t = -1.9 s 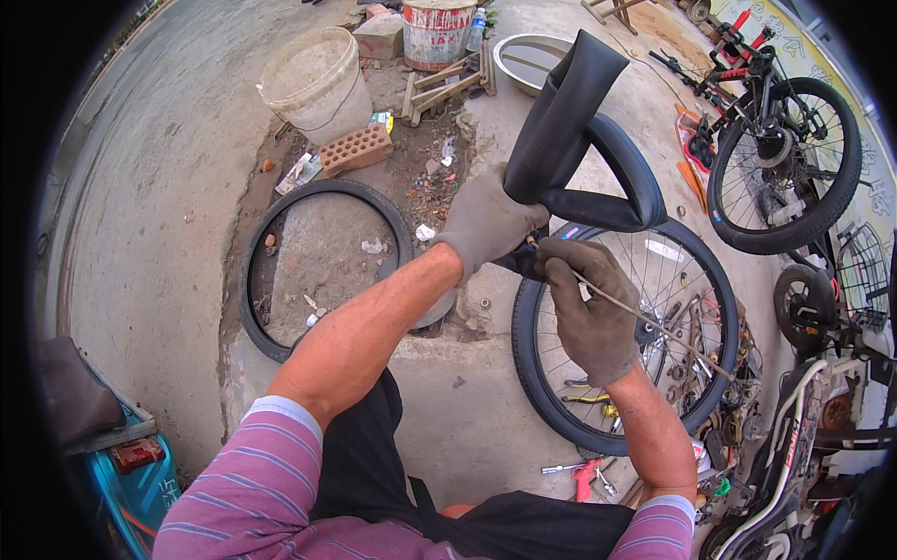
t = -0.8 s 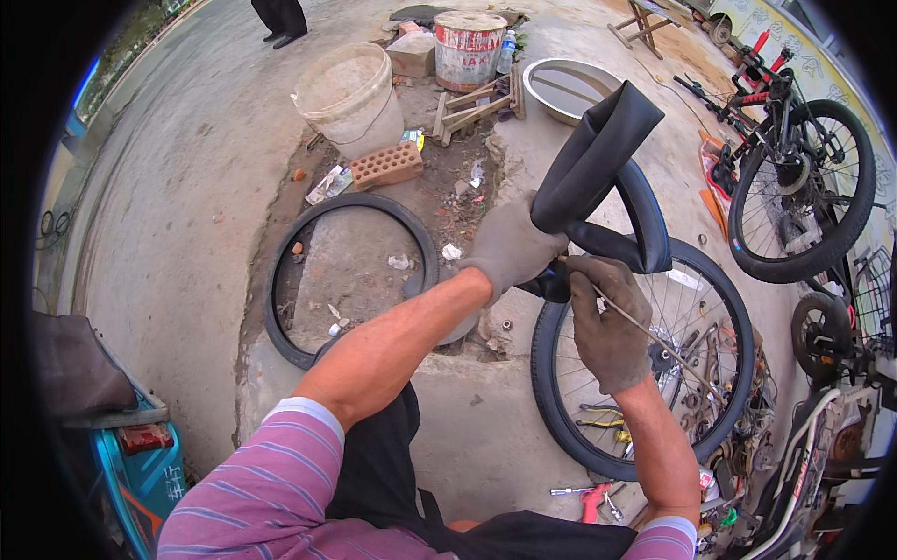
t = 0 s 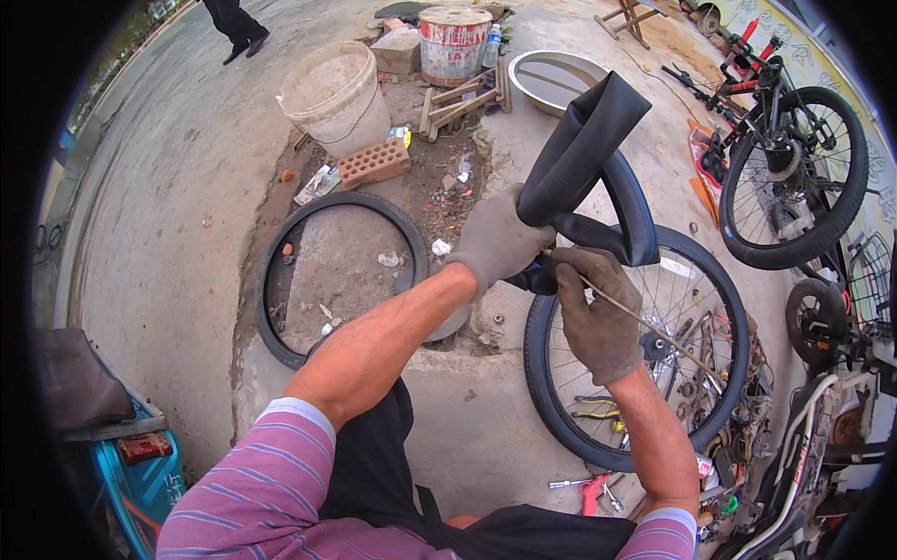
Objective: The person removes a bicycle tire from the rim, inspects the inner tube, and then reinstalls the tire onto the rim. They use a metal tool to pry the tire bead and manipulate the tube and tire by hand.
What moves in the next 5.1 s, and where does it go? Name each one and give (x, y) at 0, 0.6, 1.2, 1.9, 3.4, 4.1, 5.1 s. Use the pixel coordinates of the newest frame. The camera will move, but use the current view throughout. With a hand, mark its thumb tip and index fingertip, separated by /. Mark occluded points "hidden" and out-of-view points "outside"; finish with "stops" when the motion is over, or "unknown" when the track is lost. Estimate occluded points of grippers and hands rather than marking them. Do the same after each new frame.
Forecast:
black inner tube with blue stripe: (577, 175) (571, 168) (572, 167) (535, 188) (548, 232) (554, 228) (560, 234)
long thin metal rod tool: (642, 322) (649, 327) (663, 335) (680, 502) stops
left hand: (547, 232)/(534, 207) (543, 231)/(533, 204) (542, 232)/(534, 203) (543, 234)/(541, 229) (532, 241)/(534, 235) (524, 236)/(525, 232) (533, 237)/(534, 234)
right hand: (566, 269)/(561, 253) (563, 273)/(560, 260) (560, 283)/(558, 270) (736, 390)/(724, 402) (671, 438)/(702, 439) (656, 446)/(680, 451) (653, 480)/(660, 477)

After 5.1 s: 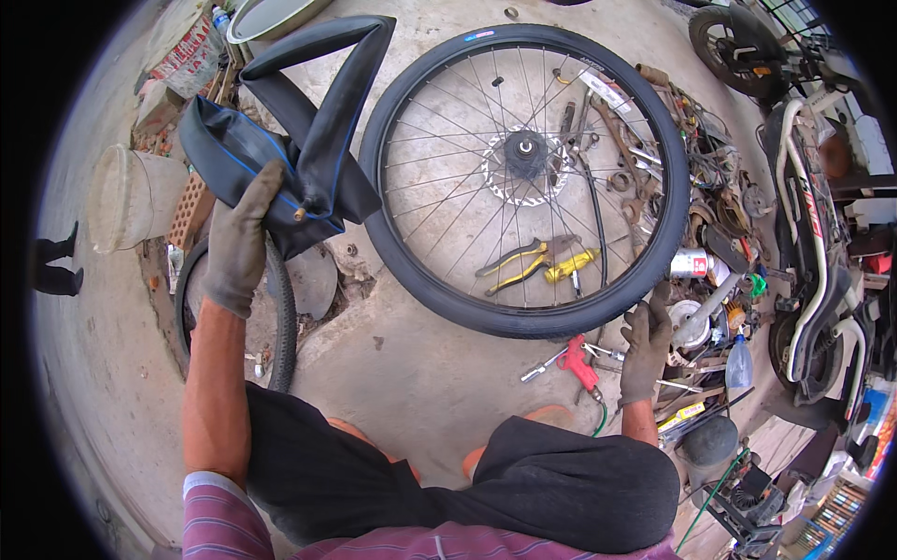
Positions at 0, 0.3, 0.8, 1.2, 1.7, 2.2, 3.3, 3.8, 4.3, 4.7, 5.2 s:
black inner tube with blue stripe: (297, 140) (280, 141) (279, 139) (309, 148) (488, 257) (440, 106) (494, 204) (521, 231) (519, 223) (516, 227) (522, 235)
left hand: (261, 175)/(278, 163) (246, 177)/(263, 164) (247, 176)/(260, 162) (275, 182)/(289, 170) (437, 271)/(450, 257) (213, 139)/(241, 126) (283, 122)/(315, 125) (389, 184)/(385, 195) (396, 275)/(411, 241) (413, 294)/(423, 269) (467, 302)/(468, 275)
right hand: (641, 313)/(651, 301) (638, 295)/(630, 292) (612, 306)/(600, 315) (629, 298)/(620, 301) (521, 344)/(528, 285) (749, 232)/(754, 208) (556, 282)/(539, 242) (520, 306)/(516, 287) (550, 264)/(545, 255) (540, 290)/(534, 272) (526, 316)/(522, 295)

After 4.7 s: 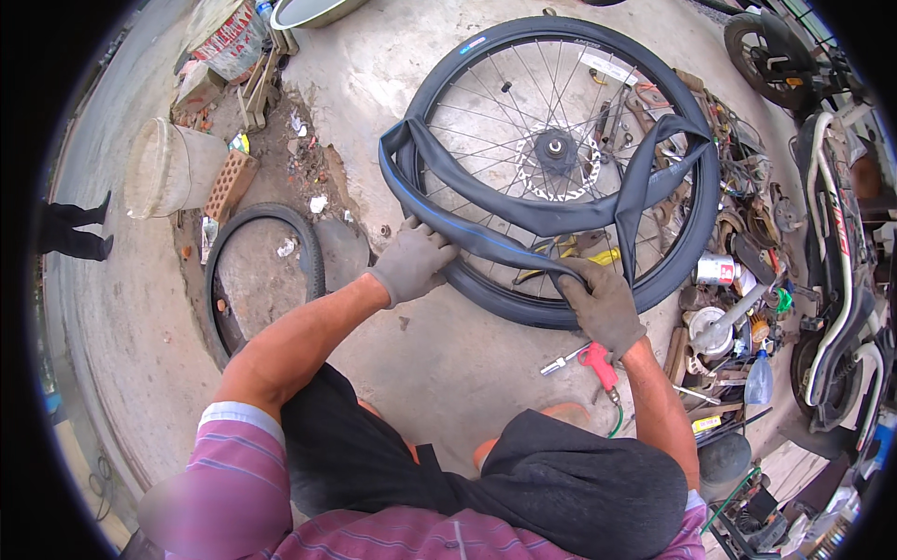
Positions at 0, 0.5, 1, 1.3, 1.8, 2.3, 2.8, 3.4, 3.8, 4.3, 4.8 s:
black inner tube with blue stripe: (547, 218) (552, 227) (553, 229) (555, 229) (561, 211) (559, 225) (556, 225) (557, 228) (559, 232) (564, 236) (571, 239)
left hand: (442, 278)/(454, 254) (494, 288)/(497, 262) (496, 295)/(500, 265) (489, 321)/(500, 271) (494, 314)/(506, 286) (497, 315)/(498, 302) (496, 298)/(497, 293) (498, 326)/(502, 307) (518, 321)/(519, 304) (534, 305)/(532, 294) (531, 312)/(534, 294)
right hand: (566, 281)/(561, 264) (551, 308)/(548, 286) (535, 331)/(532, 295) (540, 327)/(532, 294) (554, 325)/(551, 281) (548, 325)/(549, 313) (543, 330)/(546, 313) (547, 337)/(554, 318) (535, 336)/(546, 314) (544, 342)/(551, 318) (547, 339)/(554, 326)

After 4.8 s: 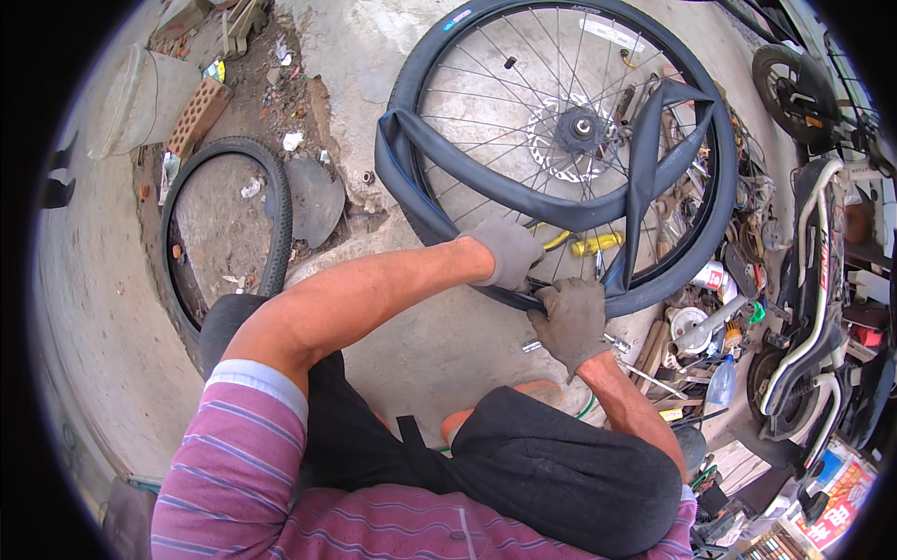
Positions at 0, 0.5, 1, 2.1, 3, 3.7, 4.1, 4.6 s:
black inner tube with blue stripe: (572, 216) (578, 218) (580, 220) (571, 233) (572, 246) (571, 247) (569, 247) (564, 251)
bicycle wheel with tire and disc rotor: (572, 140) (570, 143) (570, 145) (565, 154) (563, 165) (559, 166) stops
left hand: (520, 286)/(523, 266) (527, 290)/(535, 274) (543, 294)/(545, 280) (535, 308)/(536, 287) (532, 297)/(532, 281) (529, 303)/(525, 285) (522, 312)/(527, 286) (523, 313)/(523, 290)
right hand: (533, 316)/(541, 303) (549, 319)/(558, 308) (561, 325)/(574, 308) (555, 317)/(543, 329) (550, 326)/(538, 338) (542, 321)/(531, 336) stops

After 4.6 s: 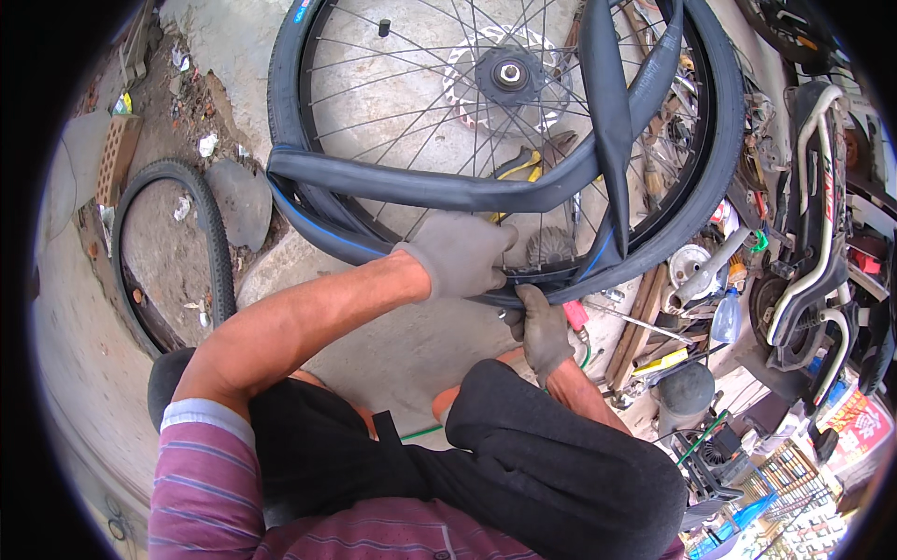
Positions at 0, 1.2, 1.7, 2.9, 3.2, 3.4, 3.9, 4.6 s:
black inner tube with blue stripe: (533, 196) (517, 177) (520, 173) (507, 171) (512, 102) outside outside outside
bicycle wheel with tire and disc rotor: (507, 95) (481, 83) (481, 80) (481, 76) stops
left hand: (494, 281)/(491, 252) (498, 274)/(491, 246) (497, 274)/(493, 245) (412, 210)/(403, 148) (379, 90)/(390, 77) unknown
right hand: (519, 283)/(510, 296) (529, 280)/(512, 298) (526, 281)/(510, 293) (461, 301)/(444, 257) (465, 289)/(456, 254) (471, 294)/(466, 257) (473, 301)/(475, 258) (502, 306)/(498, 271)

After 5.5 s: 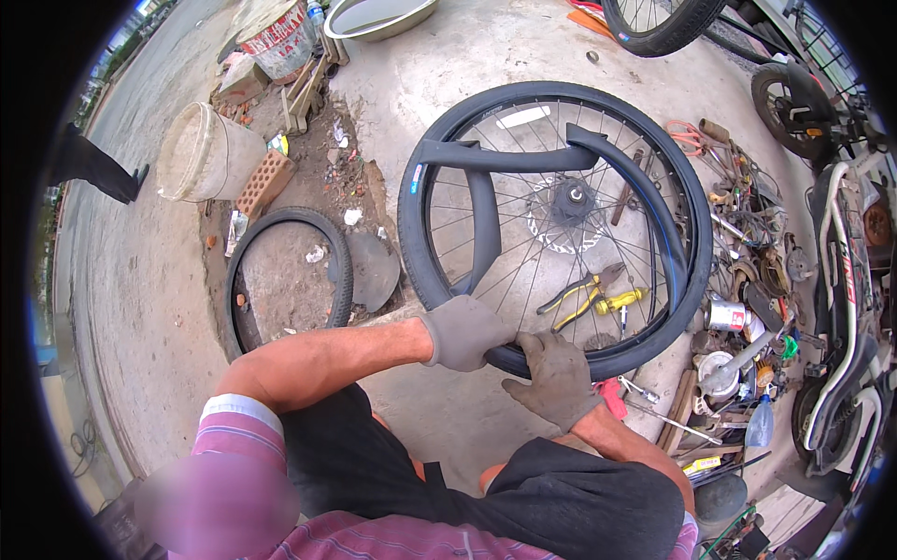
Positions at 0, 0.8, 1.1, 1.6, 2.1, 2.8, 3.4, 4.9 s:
black inner tube with blue stripe: (558, 160) (536, 135) (508, 144) (520, 154) (528, 158) (535, 151) (522, 161) (514, 158)
left hand: (480, 359)/(490, 343) (419, 169)/(420, 176) (366, 140)/(379, 148) (474, 263)/(492, 243) (447, 272)/(456, 258) (495, 375)/(507, 357) (469, 359)/(503, 329) (478, 237)/(466, 193)
right hand: (511, 380)/(524, 342) (556, 389)/(558, 362) (573, 389)/(576, 365) (584, 386)/(582, 367) (584, 386)/(582, 368) (571, 392)/(572, 363) (565, 389)/(571, 362) (516, 381)/(533, 354)

